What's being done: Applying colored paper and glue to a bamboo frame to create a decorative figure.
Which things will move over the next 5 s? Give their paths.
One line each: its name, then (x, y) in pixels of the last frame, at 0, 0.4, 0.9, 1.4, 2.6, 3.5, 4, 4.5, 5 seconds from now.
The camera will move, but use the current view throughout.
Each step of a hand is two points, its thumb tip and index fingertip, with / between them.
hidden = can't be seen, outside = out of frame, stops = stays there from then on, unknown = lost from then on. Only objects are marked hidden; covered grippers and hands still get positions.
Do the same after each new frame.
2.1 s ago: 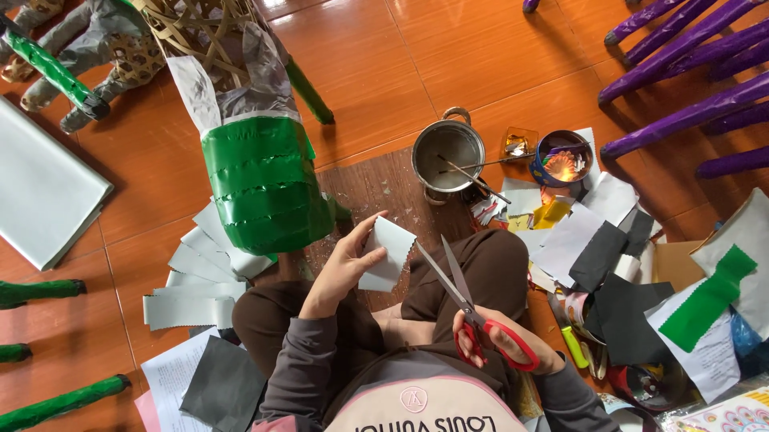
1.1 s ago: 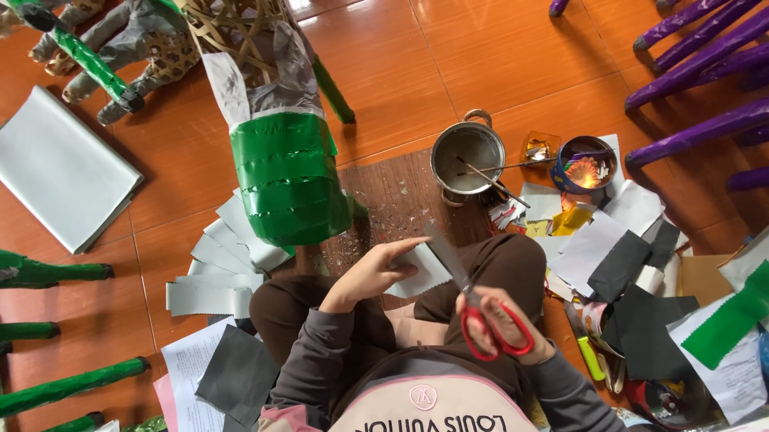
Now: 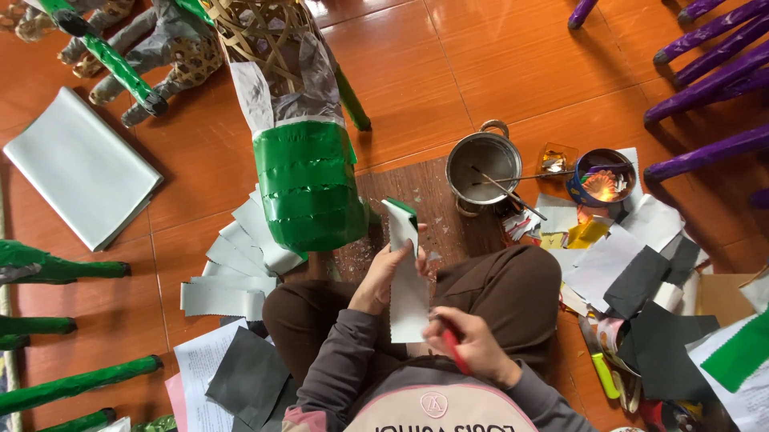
red-handled scissors: (447, 334) (467, 316) (450, 287) (441, 231) (454, 237) stops
wooden glue brush: (509, 193) (509, 193) (509, 193) (509, 193) (460, 211) (408, 222) (398, 210) (412, 223) (459, 204)
stack of green, white-backed paper strips: (406, 270) (395, 266) (415, 258) (380, 274) (411, 241) (424, 225) stops
green paper strip with white back: hidden hidden hidden hidden hidden (400, 239) (400, 241) (416, 247) (404, 245)
left hand: (410, 241)/(423, 234) (402, 242)/(408, 253) (410, 265)/(411, 273) (383, 254)/(391, 258) (389, 261)/(387, 260) (398, 267)/(399, 264) (397, 270)/(402, 267) (424, 264)/(416, 277) (408, 268)/(395, 265)
right hand: (432, 343)/(428, 318) (468, 334)/(451, 316) (456, 293)/(439, 296) (437, 232)/(446, 222) (460, 245)/(465, 227) (436, 249)/(427, 233) (429, 243)/(414, 225) (438, 253)/(429, 236) (469, 231)/(473, 218)

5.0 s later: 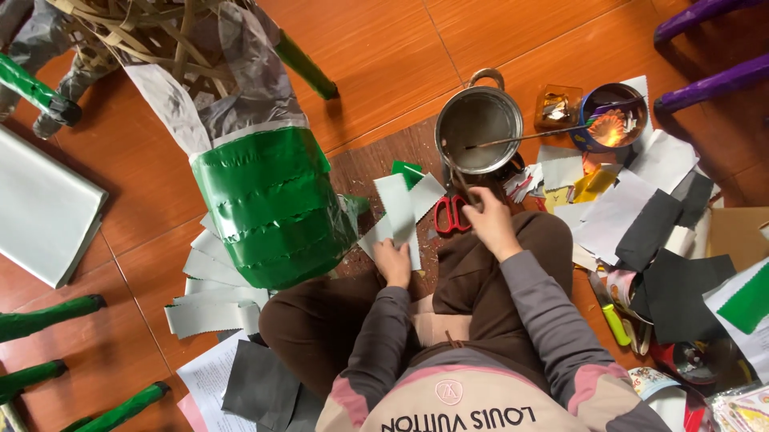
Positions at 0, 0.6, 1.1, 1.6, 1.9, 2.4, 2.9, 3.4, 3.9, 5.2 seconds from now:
wooden glue brush: (458, 176) (411, 212) (401, 220) (430, 263) (441, 264) (488, 179) (510, 176) stops
large bamboo horse frame partly covered in green paper: (250, 138) (250, 138) (250, 138) (250, 138) (250, 138) (250, 138) (250, 138) (250, 138) (253, 108) (251, 107)
green paper strip with white back: (399, 220) (396, 226) (393, 225) (392, 220) (398, 215) (405, 228) (410, 258) (358, 281) (254, 115) (250, 108)
left hand: (407, 243)/(393, 242) (403, 247)/(404, 239) (403, 250)/(407, 244) (402, 242)/(407, 238) (397, 226)/(408, 219) (386, 222)/(400, 209) (394, 249)/(383, 233) (267, 300)/(268, 292) (178, 121)/(204, 128) (197, 148)/(195, 113)
right hand: (470, 201)/(473, 186) (431, 231)/(420, 217) (432, 244)/(415, 225) (463, 287)/(447, 273) (470, 295)/(463, 279) (504, 208)/(505, 189) (443, 272)/(443, 271) (409, 154)/(394, 158) (316, 82)/(316, 105) (319, 109)/(307, 70)

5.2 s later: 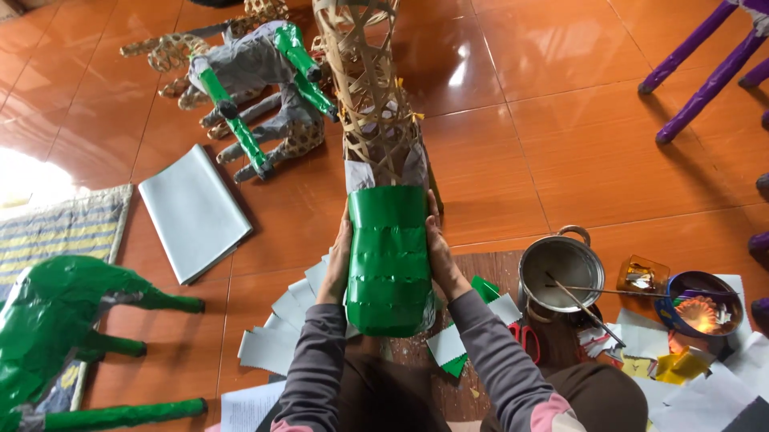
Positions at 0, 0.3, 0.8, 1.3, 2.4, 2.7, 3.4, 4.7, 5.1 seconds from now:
wooden glue brush: (585, 310) (585, 310) (553, 284) (505, 295) (512, 296) (507, 305) (456, 295) (478, 339) (443, 285)
large bamboo horse frame partly covered in green paper: (387, 204) (390, 207) (365, 192) stops
stack of green, white-backed paper strips: (452, 343) (452, 343) (452, 343) (466, 320) (454, 318) (459, 317) (452, 301) stops
green paper strip with white back: (387, 204) (389, 207) (365, 193) stops
left hand: (345, 219)/(349, 199) (344, 221)/(362, 215) (395, 374)/(400, 373) (440, 350)/(427, 335) (429, 342)/(426, 338) (429, 339)/(426, 337) (436, 345)/(427, 335) (457, 372)/(456, 344) (460, 379)/(457, 348)
right hand: (431, 217)/(429, 192) (432, 221)/(427, 198) (572, 315)/(564, 296) (504, 334)/(501, 325) (514, 328)/(500, 326) (512, 323)/(499, 320) (481, 333)/(468, 309) (498, 366)/(491, 352) (460, 308)/(455, 302)

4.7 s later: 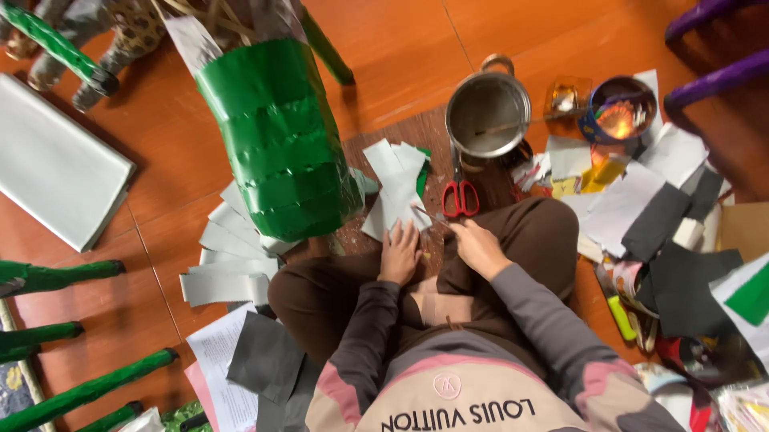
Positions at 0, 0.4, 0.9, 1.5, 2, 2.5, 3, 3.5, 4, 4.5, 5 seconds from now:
wooden glue brush: (437, 218) (389, 173) (417, 169) (503, 160) stops
large bamboo horse frame partly covered in green paper: (257, 78) (257, 78) (257, 78) (257, 78) (257, 78) (257, 78) (262, 81) (257, 76) (246, 70) (214, 75) (235, 73)
green paper strip with white back: (398, 186) (397, 192) (401, 193) (377, 203) (378, 229) (274, 166) (256, 73) (257, 64) (252, 57) (243, 67) (242, 56)
left hand: (422, 251)/(416, 226) (426, 256)/(418, 229) (429, 258)/(419, 230) (392, 236)/(389, 236) (383, 267)/(384, 261) (197, 197)/(199, 185) (194, 90)/(210, 93) (202, 75)/(216, 79) (191, 91)/(185, 78) (191, 96)/(192, 65) (206, 207)/(221, 201)
right hand: (460, 236)/(451, 225) (412, 191)/(406, 186) (432, 181)/(426, 178) (479, 183)/(470, 182) (405, 239)/(394, 212) (340, 92)/(324, 94) (306, 34)/(313, 48) (305, 41)/(298, 50) (310, 44)/(317, 16) (300, 63)/(289, 32) (410, 142)/(410, 135)

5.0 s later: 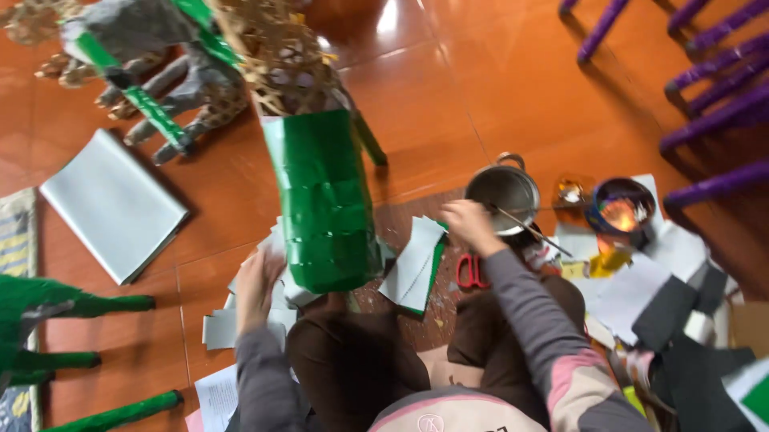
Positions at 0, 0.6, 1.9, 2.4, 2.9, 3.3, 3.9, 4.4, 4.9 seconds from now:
wooden glue brush: (532, 232) (476, 232) (430, 251) (440, 292) (465, 316) (429, 259) (425, 255) (435, 261) (508, 228)
stack of green, white-backed paper strips: (415, 266) (425, 262) (441, 247) stops
green paper strip with white back: hidden hidden (418, 260) (418, 257) (421, 260) (430, 279) (432, 284) stops
left hand: (260, 251)/(272, 247) (401, 285)/(386, 272) (424, 301)/(428, 289) (418, 289)/(427, 286) (420, 293)/(427, 291) (430, 310)/(437, 306) (434, 313)/(441, 310) (434, 316)/(436, 320) (428, 318)/(413, 304)
right hand: (445, 212)/(445, 206) (485, 255)/(489, 245) (455, 269)/(440, 258) (475, 319)/(455, 298) (481, 336)/(473, 325) (444, 274)/(443, 275) (447, 277)/(437, 265) (456, 282)/(448, 270) (518, 256)/(518, 243)

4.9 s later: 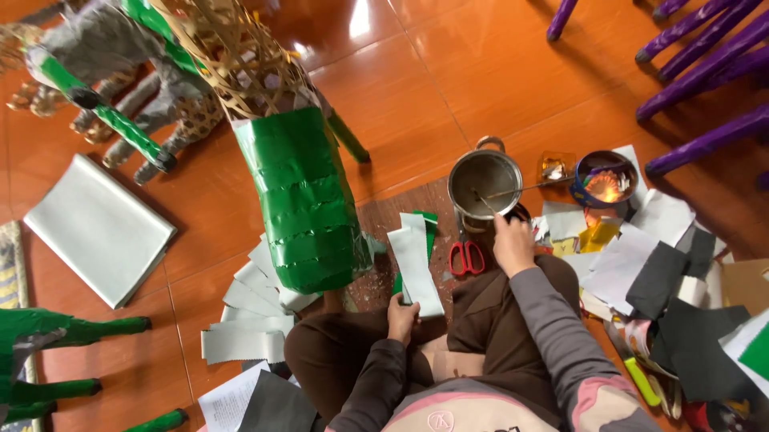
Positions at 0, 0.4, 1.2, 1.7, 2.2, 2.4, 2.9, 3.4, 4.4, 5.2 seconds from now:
large bamboo horse frame partly covered in green paper: (288, 146) (288, 146) (288, 146) (289, 146) (292, 149) (291, 152) (286, 161) (290, 219) (358, 234) (333, 241)
green paper strip with white back: (416, 272) (407, 254) (285, 141) (279, 125) (282, 130) (283, 132) (278, 150) (276, 207) (349, 228) (322, 233)
left hand: (419, 302)/(404, 291) (405, 284)/(383, 263) (214, 161)/(222, 155) (223, 127)/(238, 132) (232, 130)/(246, 139) (232, 133)/(245, 140) (221, 149)/(264, 142) (247, 210)/(268, 209) (266, 230)/(296, 199) (293, 219)/(296, 190)
right hand: (498, 230)/(497, 217) (422, 274)/(416, 270) (346, 106)/(336, 105) (320, 104)/(319, 117) (322, 108)/(319, 121) (323, 113)/(319, 123) (319, 124)/(299, 137) (317, 183)/(301, 146) (409, 202)/(383, 168) (380, 223)/(358, 189)

